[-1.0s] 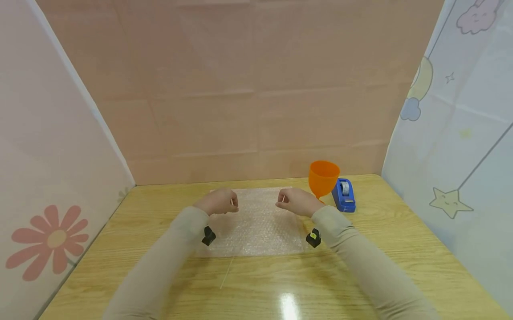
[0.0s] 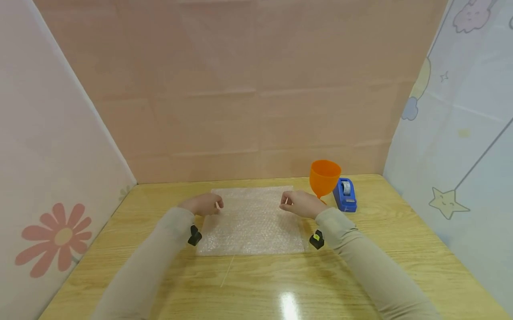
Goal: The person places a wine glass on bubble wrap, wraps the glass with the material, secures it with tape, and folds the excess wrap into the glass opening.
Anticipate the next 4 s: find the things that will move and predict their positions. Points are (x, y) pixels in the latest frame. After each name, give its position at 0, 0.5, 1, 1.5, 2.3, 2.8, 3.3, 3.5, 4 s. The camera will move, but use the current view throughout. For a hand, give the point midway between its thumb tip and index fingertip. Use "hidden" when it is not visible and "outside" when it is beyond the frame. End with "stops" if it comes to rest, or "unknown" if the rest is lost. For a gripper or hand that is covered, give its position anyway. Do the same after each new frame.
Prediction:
right hand: (286, 210) (286, 210) (291, 210) (311, 177) (335, 199) (320, 203) (319, 203) (319, 203) (320, 195)

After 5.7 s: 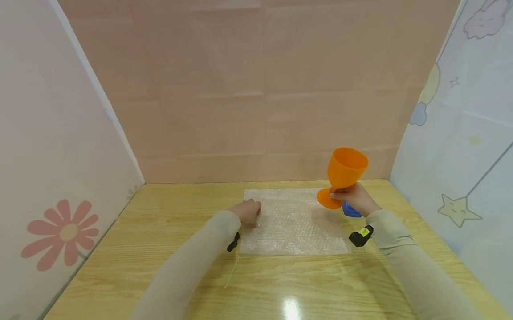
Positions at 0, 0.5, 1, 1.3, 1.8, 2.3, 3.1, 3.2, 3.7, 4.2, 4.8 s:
orange plastic wine glass: (342, 178) (342, 178) (341, 177) (340, 178) (337, 177) (338, 176) (324, 174) (316, 172) (269, 199) (262, 209) (262, 212)
left hand: (261, 224) (260, 223) (255, 238) (255, 238) (258, 227) (258, 234) (258, 234) unknown
right hand: (336, 194) (336, 195) (335, 195) (335, 195) (333, 196) (333, 195) (320, 196) (311, 197) (271, 226) (267, 236) (266, 239)

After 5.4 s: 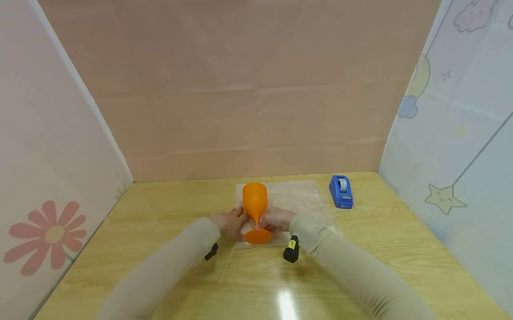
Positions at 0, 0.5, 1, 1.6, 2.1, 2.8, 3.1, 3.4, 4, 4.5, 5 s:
left hand: (251, 227) (240, 194) (236, 203) (259, 204) (260, 204) (261, 202) (262, 203) (263, 201) (263, 197) (255, 200) (255, 200)
right hand: (260, 231) (261, 231) (261, 232) (261, 231) (262, 231) (274, 190) (264, 194) (262, 196) (269, 196) (272, 194) (272, 194)

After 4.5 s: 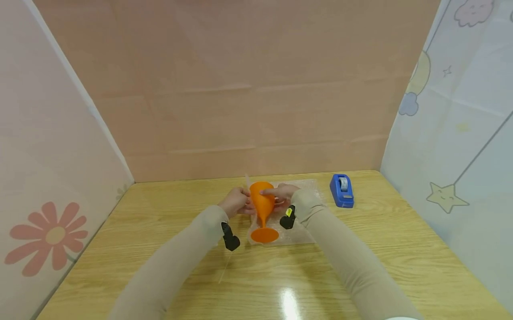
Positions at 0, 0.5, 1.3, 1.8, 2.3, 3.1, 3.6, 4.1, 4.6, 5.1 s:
orange plastic wine glass: (263, 206) (263, 206) (269, 206) (270, 206) (269, 206) (276, 206) stops
left hand: (254, 200) (254, 200) (262, 198) (263, 198) (264, 198) (272, 197) (271, 197) (272, 197) (271, 202) (273, 203)

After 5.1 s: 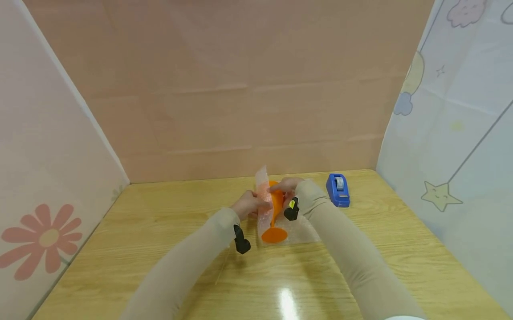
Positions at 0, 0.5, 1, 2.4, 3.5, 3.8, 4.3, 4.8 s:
orange plastic wine glass: (274, 205) (270, 205) (263, 207) stops
clear bubble wrap sheet: (278, 212) (274, 213) (270, 213) stops

